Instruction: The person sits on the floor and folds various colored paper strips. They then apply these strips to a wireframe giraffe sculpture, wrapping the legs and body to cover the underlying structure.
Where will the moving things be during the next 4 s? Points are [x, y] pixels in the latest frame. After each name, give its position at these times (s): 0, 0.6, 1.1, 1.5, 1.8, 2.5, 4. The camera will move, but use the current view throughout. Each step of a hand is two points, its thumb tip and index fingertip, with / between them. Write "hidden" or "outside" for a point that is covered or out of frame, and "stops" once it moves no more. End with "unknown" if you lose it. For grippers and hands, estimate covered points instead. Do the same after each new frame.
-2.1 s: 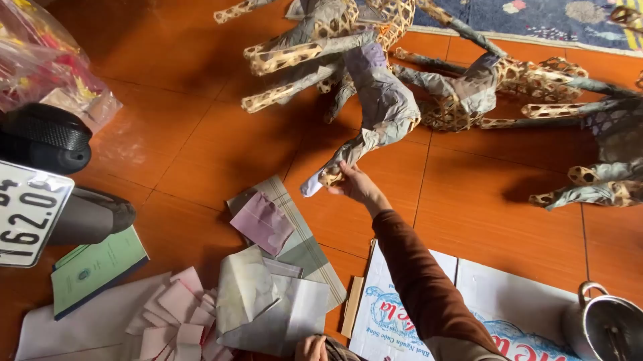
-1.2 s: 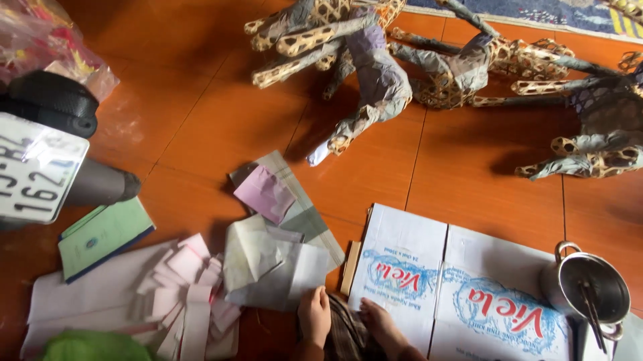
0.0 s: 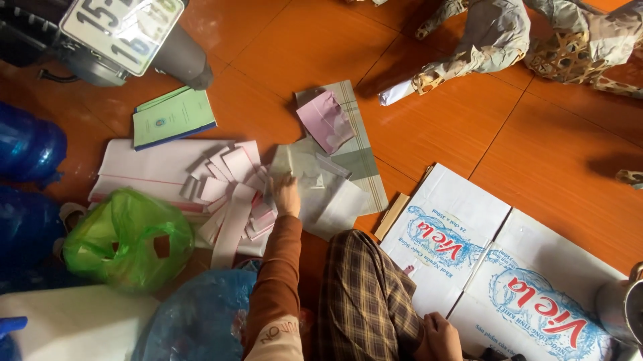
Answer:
long creased grey paper sheet: [316, 193] [430, 217] [463, 253] [453, 246] [487, 264] [486, 257] [453, 231]
small grey paper piece: [333, 165] [333, 165] [324, 173] [332, 165] [417, 204] [408, 229] hidden
left hand: [292, 183]/[294, 174] [416, 243]/[424, 243] [375, 197]/[370, 188] [362, 180]/[353, 172] [437, 239]/[451, 236] [403, 209]/[409, 194] [330, 151]/[331, 152]
right hand: [426, 317]/[425, 322] [431, 269]/[433, 230] [508, 295]/[511, 300] [497, 292]/[499, 300] [484, 297]/[456, 304] [513, 317]/[547, 310] [464, 271]/[480, 256]

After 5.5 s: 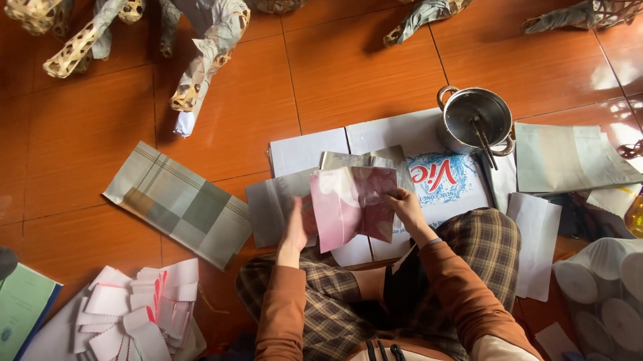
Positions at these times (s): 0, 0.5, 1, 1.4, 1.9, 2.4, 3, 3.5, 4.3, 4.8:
pink patterned paper: [352, 206] [363, 189] [366, 187] [370, 181] [370, 186] [376, 201] stops
grey-green plaid paper sheet: [179, 205] [179, 205] [179, 205] [179, 205] [179, 205] [174, 210] [232, 191] [331, 187] [330, 189] [321, 196]
left hand: [295, 199]/[309, 195] [329, 193]/[322, 192] [335, 191]/[326, 193] [345, 198]/[338, 202] [342, 197]/[335, 199] [239, 241]/[231, 235] [307, 190]/[303, 187] [273, 218]/[251, 220] [267, 217]/[250, 216] [266, 217]/[247, 222]
right hand: [380, 196]/[381, 192] [394, 188]/[401, 191] [398, 185]/[409, 177] [408, 165]/[420, 150] [346, 203]/[343, 182] [343, 208]/[341, 186] [312, 214]/[315, 178] [406, 194]/[406, 183] [400, 200]/[397, 186] [548, 194]/[541, 200]

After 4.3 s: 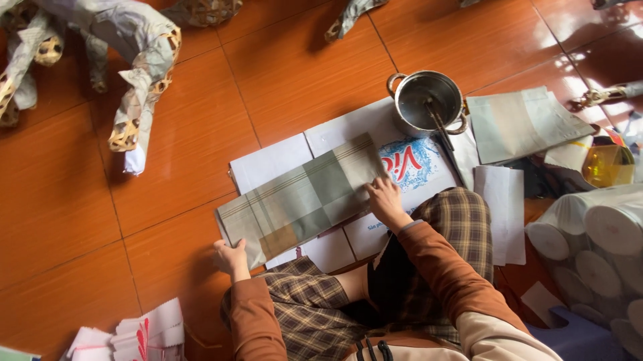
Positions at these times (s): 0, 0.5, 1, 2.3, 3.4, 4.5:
grey-green plaid paper sheet: [301, 199] [297, 205] [268, 211] stops
pale green striped paper sheet: [522, 123] [521, 125] [539, 118] [336, 191] [354, 183] [343, 187]
left hand: [244, 240]/[225, 242] [242, 240]/[223, 248] [242, 227]/[232, 224] [308, 208]/[299, 204] [304, 204]/[307, 201] [316, 208]/[303, 200]
right hand: [372, 195]/[366, 183] [510, 161]/[505, 169] [551, 140]/[548, 143] [369, 172]/[373, 169] [395, 146]/[397, 141] [470, 183]/[475, 183]

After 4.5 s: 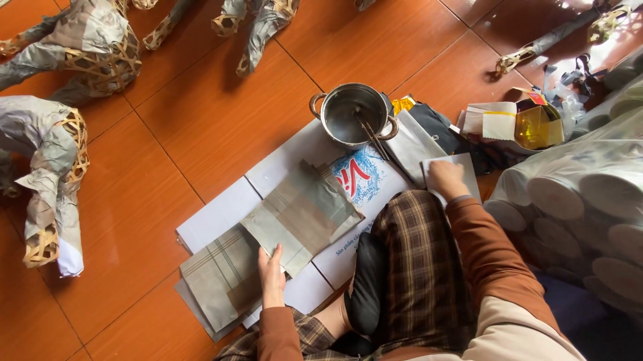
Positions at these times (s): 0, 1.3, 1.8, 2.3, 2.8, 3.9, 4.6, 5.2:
pale green striped paper sheet: [301, 216] [264, 226] [264, 226] [264, 226] [264, 226] hidden hidden hidden
plain grey paper sheet: [415, 145] [289, 251] [296, 213] [297, 212] [293, 214] hidden hidden hidden
folded bundle of grey papers: hidden hidden hidden hidden hidden [260, 226] [285, 232] [298, 226]
left hand: [280, 246]/[266, 240] [283, 257]/[271, 241] [286, 247]/[263, 236] [328, 249]/[301, 228] [330, 254]/[303, 223] [277, 239]/[287, 241] [238, 259]/[250, 261] [280, 252]/[273, 251]
right hand: [422, 173]/[427, 171] [324, 222]/[321, 218] [336, 199]/[344, 193] [332, 202]/[344, 195] [324, 206]/[339, 199] [293, 228]/[304, 229] [312, 220]/[311, 199] [306, 252]/[287, 215]

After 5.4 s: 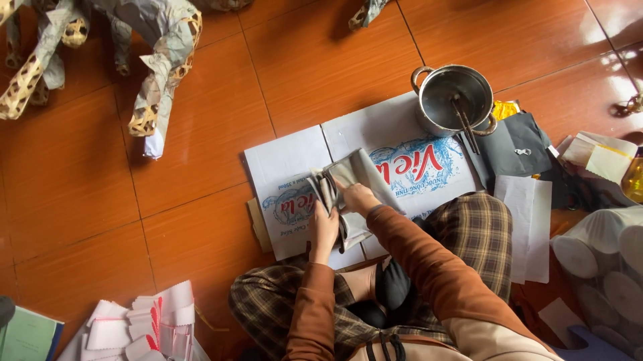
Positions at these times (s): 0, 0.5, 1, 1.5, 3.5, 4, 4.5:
folded bundle of grey papers: [352, 196] [358, 192] [346, 175] [366, 236] hidden hidden hidden
left hand: [332, 209]/[323, 201] [369, 185]/[354, 178] [366, 188]/[354, 189] [344, 235]/[352, 221] [162, 355]/[158, 356] [145, 345]/[126, 348] [142, 345]/[119, 344]
right hand: [341, 213]/[336, 183] [376, 248]/[386, 249] [355, 204]/[358, 193] [399, 241]/[404, 187] unknown

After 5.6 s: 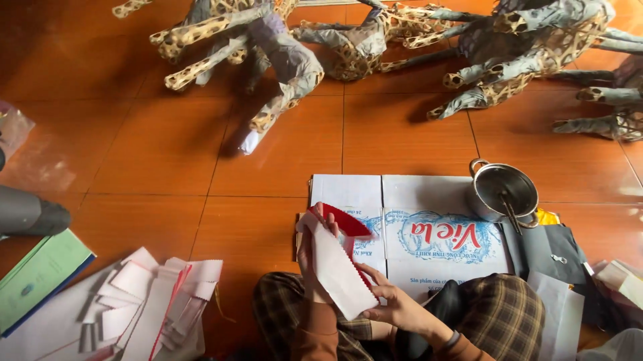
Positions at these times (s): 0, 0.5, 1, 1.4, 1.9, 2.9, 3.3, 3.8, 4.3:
paper-wrapped woven giraffe frame: [283, 55] [283, 55] [283, 55] [283, 55] [263, 45] [337, 152] [342, 164] [351, 154] [350, 150]
white and red serrated paper strip: [340, 263] [386, 316] outside stops
left hand: [308, 227]/[320, 207] [350, 244]/[350, 240] [335, 237]/[336, 236] [310, 230]/[309, 231] [316, 221]/[318, 223] [332, 268]/[336, 283] [328, 214]/[324, 215] [342, 207]/[355, 216] [327, 223]/[330, 219]

